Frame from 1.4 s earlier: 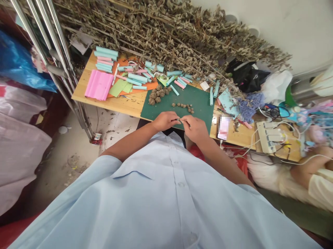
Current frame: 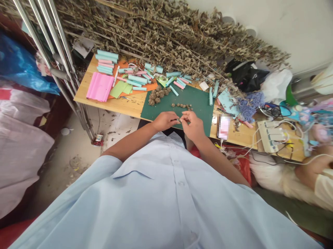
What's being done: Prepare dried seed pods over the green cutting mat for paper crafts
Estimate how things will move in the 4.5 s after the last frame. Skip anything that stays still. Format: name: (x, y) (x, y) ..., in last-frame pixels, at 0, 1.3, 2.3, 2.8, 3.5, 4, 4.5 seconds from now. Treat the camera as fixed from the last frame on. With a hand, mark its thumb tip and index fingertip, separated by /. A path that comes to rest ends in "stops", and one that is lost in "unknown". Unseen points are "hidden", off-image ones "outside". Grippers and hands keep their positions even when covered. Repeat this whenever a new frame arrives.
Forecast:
right hand: (182, 120)/(181, 113) (180, 120)/(178, 121) (177, 122)/(180, 118) (178, 120)/(177, 120) (176, 119)/(180, 119) (177, 122)/(178, 118) (178, 120)/(176, 120)

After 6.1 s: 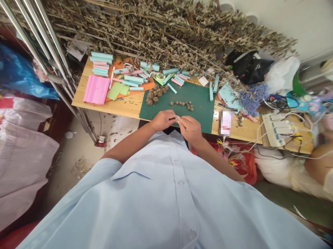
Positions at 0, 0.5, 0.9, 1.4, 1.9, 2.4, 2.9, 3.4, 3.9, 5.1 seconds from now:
right hand: (179, 121)/(175, 119) (182, 120)/(180, 122) (182, 126)/(178, 124) (183, 123)/(179, 121) (182, 123)/(177, 121) (182, 119)/(178, 118) (183, 117)/(182, 116) (183, 120)/(179, 117) (183, 121)/(178, 118) (184, 122)/(181, 120)

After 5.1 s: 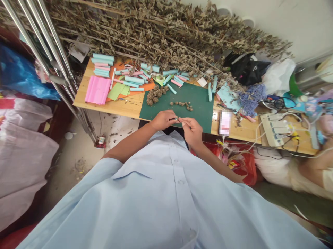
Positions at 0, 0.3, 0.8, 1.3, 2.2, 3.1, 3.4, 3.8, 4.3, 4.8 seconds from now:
light blue rolled paper tube: (176, 120) (176, 119) (176, 119) (175, 119) (176, 119) (175, 117) (173, 111) (174, 113) (181, 122) (187, 125)
left hand: (180, 121)/(178, 122) (179, 121)/(178, 122) (178, 120)/(177, 122) (178, 120)/(177, 121) (180, 121)/(177, 122) (179, 119)/(178, 116) (176, 106)/(174, 104) (178, 108)/(175, 109) (187, 118)/(183, 111) (193, 122)/(191, 117)
right hand: (183, 122)/(181, 120) (182, 124)/(178, 120) (182, 125)/(175, 120) (182, 124)/(175, 121) (183, 122)/(176, 120) (186, 121)/(183, 118) (181, 123)/(181, 118) (179, 124)/(181, 113) (179, 131)/(187, 109) (182, 133)/(196, 112)

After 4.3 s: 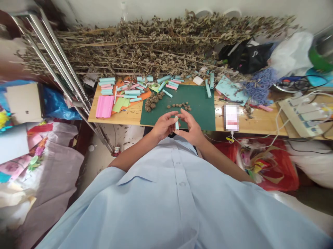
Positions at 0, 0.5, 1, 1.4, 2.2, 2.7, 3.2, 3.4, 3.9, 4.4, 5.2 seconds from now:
light blue rolled paper tube: (177, 123) (182, 125) (188, 112) (195, 107) (204, 121) (204, 128) (201, 131) (202, 132) (203, 127) (201, 129) (175, 127)
left hand: (180, 118)/(179, 112) (186, 121)/(186, 117) (179, 109)/(177, 107) (170, 126)/(166, 116) (193, 139)/(193, 124) (174, 129)/(163, 118) (182, 135)/(179, 121) (180, 131)/(179, 117) (190, 137)/(191, 123) (176, 133)/(175, 121) (178, 123)/(180, 123)
right hand: (175, 132)/(181, 109) (179, 133)/(188, 111) (184, 119)/(193, 99) (190, 113)/(202, 96) (201, 127)/(210, 112) (200, 134)/(210, 120) (198, 137)/(206, 122) (198, 138)/(206, 124) (200, 134)/(209, 119) (198, 136)/(206, 122) (172, 135)/(179, 114)

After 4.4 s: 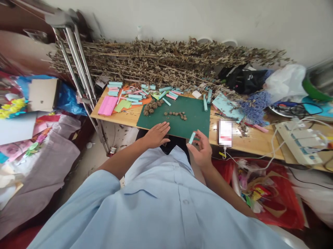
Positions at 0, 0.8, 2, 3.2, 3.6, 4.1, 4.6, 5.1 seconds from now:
light blue rolled paper tube: (192, 138) (167, 132) (166, 133) (148, 133) (140, 134) (149, 135) (167, 130) (179, 128)
left hand: (169, 140)/(170, 128) (170, 129)/(173, 129) (168, 132)/(168, 133) (145, 133)/(147, 130) (133, 134)/(138, 133) (139, 131)/(146, 132) (162, 119)/(164, 126) (174, 124)/(177, 124)
right hand: (188, 144)/(197, 131) (163, 140)/(172, 120) (166, 144)/(174, 127) (151, 134)/(154, 133) (145, 132)/(148, 132) (157, 135)/(157, 135) (174, 134)/(172, 131) (187, 132)/(184, 129)

